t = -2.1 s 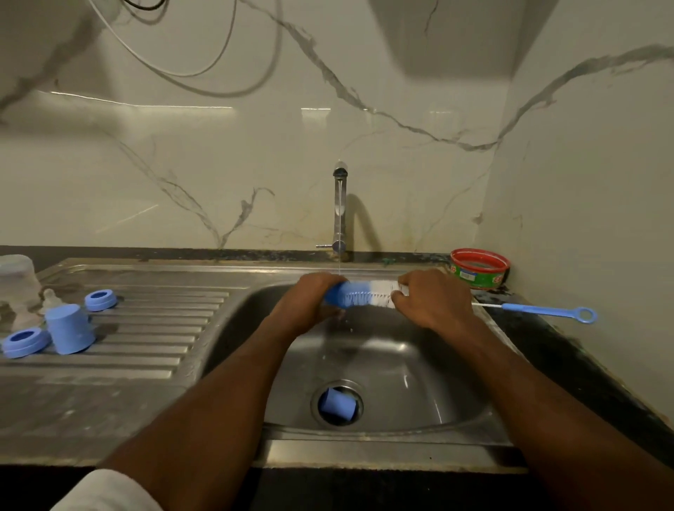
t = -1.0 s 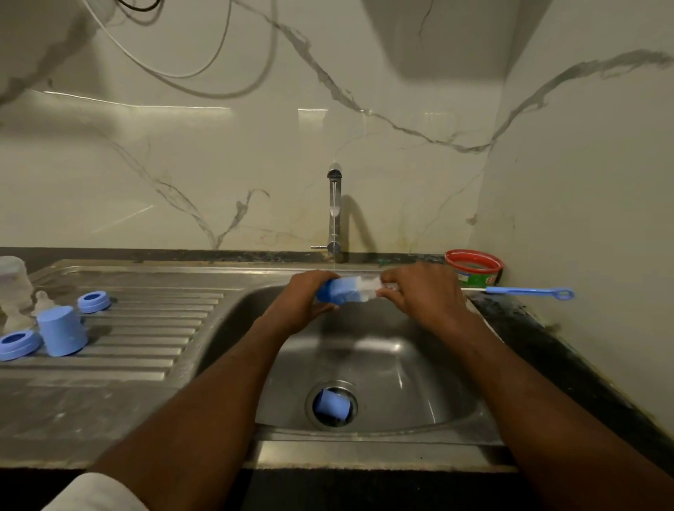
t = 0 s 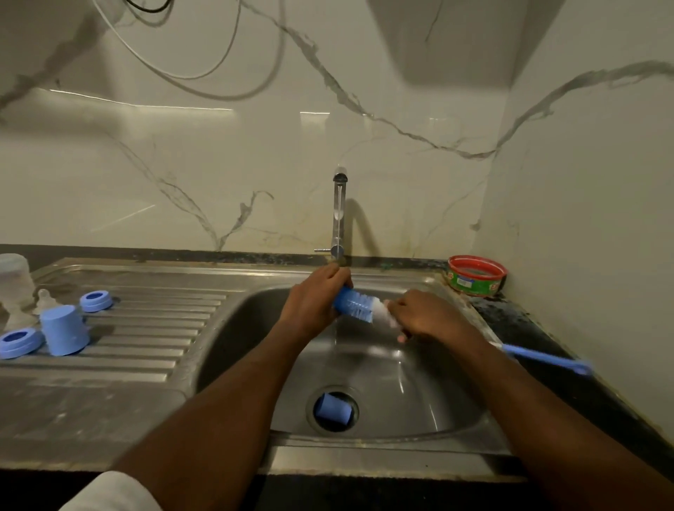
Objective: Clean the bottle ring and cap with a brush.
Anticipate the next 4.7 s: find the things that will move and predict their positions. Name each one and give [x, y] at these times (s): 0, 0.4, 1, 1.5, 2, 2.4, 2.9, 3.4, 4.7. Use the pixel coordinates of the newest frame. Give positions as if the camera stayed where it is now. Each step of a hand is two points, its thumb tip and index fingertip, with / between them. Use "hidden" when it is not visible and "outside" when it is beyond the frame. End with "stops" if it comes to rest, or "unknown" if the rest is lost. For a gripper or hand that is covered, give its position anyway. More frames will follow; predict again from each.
blue and white bottle brush: [381, 312] [374, 310] [373, 305] [375, 308] [383, 306] [373, 305] [369, 305] [372, 304] [375, 305]
translucent dark blue bottle cap: [342, 300] [333, 301] [332, 302] [334, 307] [340, 307] [339, 316] [334, 314] [331, 307] [345, 317]
left hand: [349, 311]/[350, 283] [350, 318]/[342, 282] [349, 320]/[336, 288] [345, 322]/[343, 287] [343, 321]/[351, 288] [353, 332]/[345, 306] [353, 333]/[347, 300] [342, 323]/[335, 295] [355, 338]/[349, 307]
right hand: [382, 309]/[395, 319] [371, 296]/[380, 294] [362, 299]/[377, 290] [366, 305]/[379, 296] [375, 301]/[385, 291] [365, 302]/[373, 286] [361, 302]/[368, 286] [365, 302]/[374, 287] [366, 306]/[375, 291]

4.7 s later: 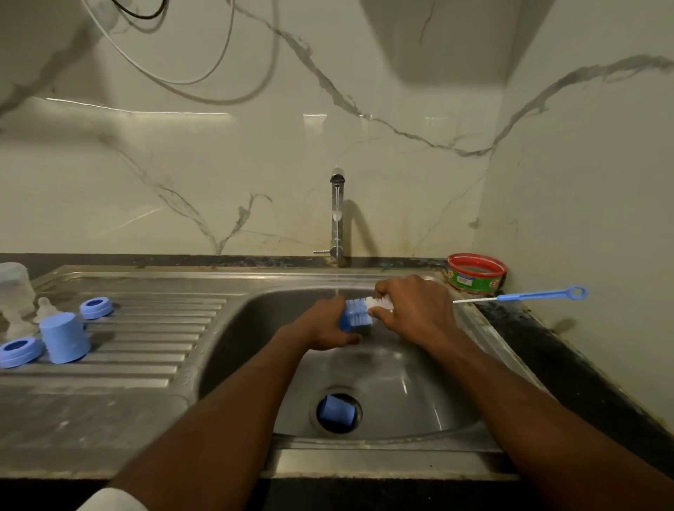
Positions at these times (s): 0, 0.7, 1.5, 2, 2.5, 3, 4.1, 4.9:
blue and white bottle brush: [375, 306] [381, 304] [381, 299] [366, 310] [394, 314] [383, 340] [386, 339] [387, 336]
translucent dark blue bottle cap: [345, 318] [338, 306] [340, 304] [331, 321] [329, 315] [338, 293] [340, 283] [337, 278]
left hand: [356, 339]/[349, 308] [345, 317]/[339, 289] [347, 321]/[347, 292] [346, 340]/[339, 298] [318, 326]/[330, 295] [346, 307]/[329, 288] [344, 298]/[330, 283] [341, 290]/[329, 271]
right hand: [366, 306]/[375, 291] [373, 305]/[385, 292] [374, 297]/[383, 284] [357, 311]/[364, 294] [396, 313]/[404, 301] [390, 329]/[396, 315] [385, 340]/[396, 325] [385, 336]/[397, 320]

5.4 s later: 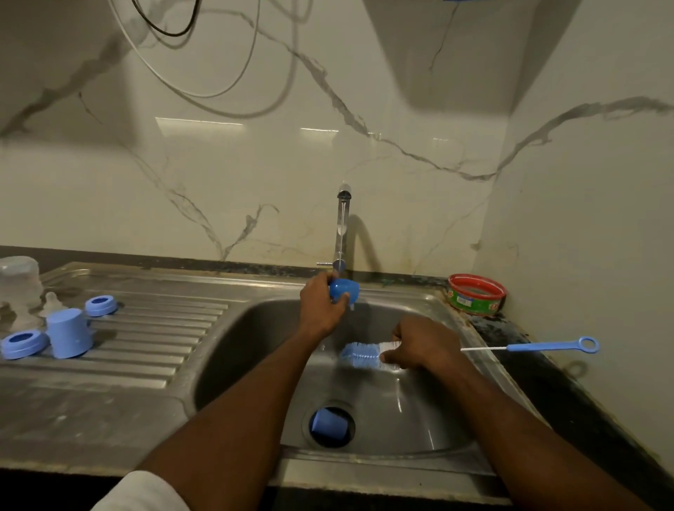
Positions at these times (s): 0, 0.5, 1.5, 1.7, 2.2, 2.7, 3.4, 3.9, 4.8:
blue and white bottle brush: [386, 353] [384, 340] [384, 332] [385, 343] [385, 344] [388, 343] [389, 333] [383, 296] [260, 289]
translucent dark blue bottle cap: [344, 292] [336, 315] [321, 315] [324, 339] [333, 297] [329, 315] [330, 299] [321, 289] [193, 291]
left hand: [346, 295]/[336, 276] [343, 322]/[337, 299] [329, 326]/[317, 307] [325, 348]/[312, 327] [337, 313]/[327, 292] [333, 323]/[325, 303] [336, 305]/[323, 281] [333, 302]/[320, 281] [187, 292]/[172, 274]
right hand: [381, 355]/[394, 345] [385, 335]/[398, 324] [383, 330]/[397, 322] [386, 338]/[396, 327] [386, 337]/[397, 323] [387, 339]/[398, 327] [386, 328]/[401, 319] [383, 298]/[395, 286] [253, 283]/[271, 276]

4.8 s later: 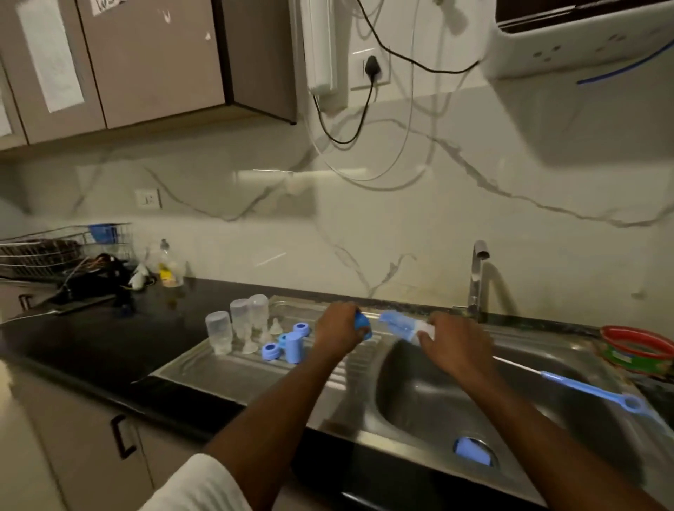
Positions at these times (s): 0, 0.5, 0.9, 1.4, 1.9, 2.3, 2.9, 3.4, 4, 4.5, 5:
blue and white bottle brush: [421, 331] [368, 327] [453, 345] [516, 387] [531, 375] [528, 369] [527, 363] [527, 364] [514, 334] stops
translucent dark blue bottle cap: [362, 325] [332, 334] [309, 340] stops
light blue bottle cap: [473, 452] [473, 452] [473, 452] [473, 452] [473, 363] [482, 340] [485, 340] [473, 333] [484, 337] [473, 332] [492, 342]
left hand: [367, 328]/[355, 313] [316, 337]/[307, 323] [380, 325]/[372, 315] [473, 448]/[473, 430] [474, 369]/[461, 365] [486, 347]/[474, 338] [485, 348]/[478, 337] [474, 334]/[470, 327] [488, 340]/[486, 333] [476, 336]/[476, 332] [493, 348]/[486, 339]
right hand: [418, 327]/[428, 322] [363, 328]/[375, 324] [448, 344]/[460, 341] [521, 384]/[528, 374] [541, 374]/[546, 371] [529, 369]/[543, 362] [529, 365]/[542, 359] [525, 362]/[542, 358] [517, 335]/[528, 328] [518, 341]/[528, 332] [519, 344]/[528, 334]

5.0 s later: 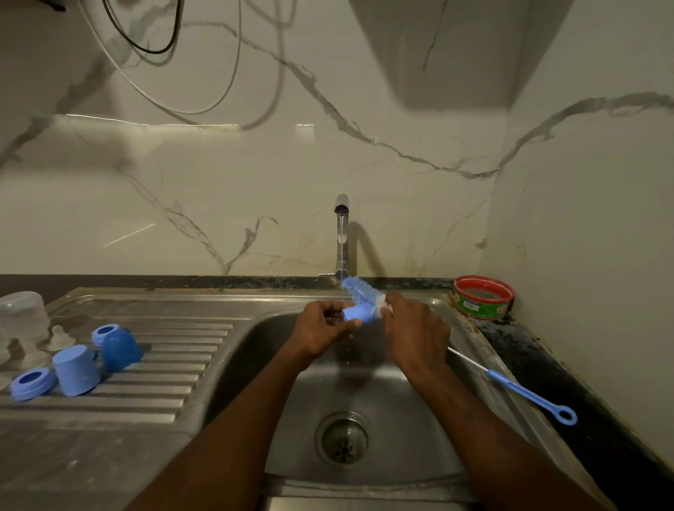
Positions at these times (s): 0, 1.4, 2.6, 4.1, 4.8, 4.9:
blue and white bottle brush: [380, 303] [362, 309] [384, 299] [365, 311] [372, 326] [372, 329]
light blue bottle cap: [358, 313] [347, 295] [340, 294] [341, 294] [364, 301] [370, 305]
left hand: [358, 320]/[352, 309] [341, 302]/[357, 308] [329, 298]/[342, 305] [333, 298]/[338, 305] [354, 301]/[358, 302] [359, 304]/[363, 305]
right hand: [384, 312]/[392, 298] [368, 311]/[373, 303] [386, 308]/[397, 296] [370, 312]/[355, 315] [377, 319]/[372, 321] [375, 321]/[368, 323]

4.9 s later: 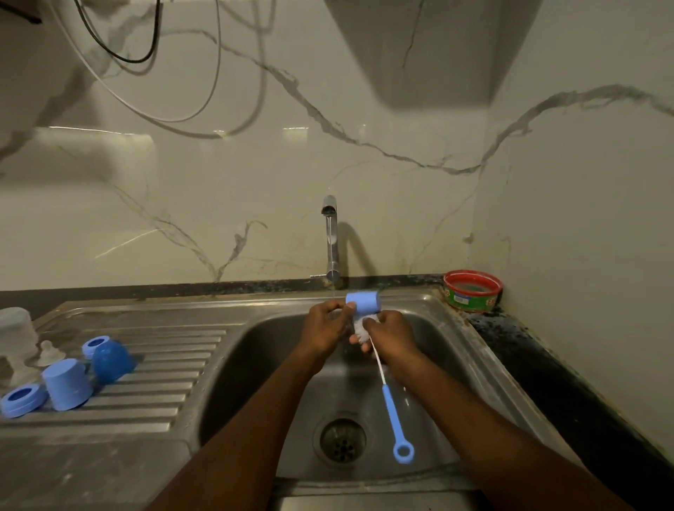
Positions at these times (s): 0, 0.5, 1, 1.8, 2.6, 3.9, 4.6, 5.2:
blue and white bottle brush: [364, 327] [378, 287] [396, 301] [378, 333] [370, 330] [379, 321] [364, 324] [355, 327]
light blue bottle cap: [362, 303] [333, 316] [332, 315] [338, 327] [331, 323] [345, 324] [326, 322] [324, 327]
left hand: [351, 303]/[355, 304] [345, 308]/[336, 309] [340, 324]/[329, 305] [349, 338]/[343, 310] [345, 338]/[337, 309] [346, 338]/[348, 314] [339, 332]/[326, 310] [339, 342]/[324, 309]
right hand: [368, 319]/[361, 321] [376, 299]/[386, 282] [399, 306]/[407, 289] [378, 324]/[388, 318] [362, 331]/[377, 312] [383, 315]/[389, 305] [369, 322]/[371, 312] [361, 323]/[361, 313]

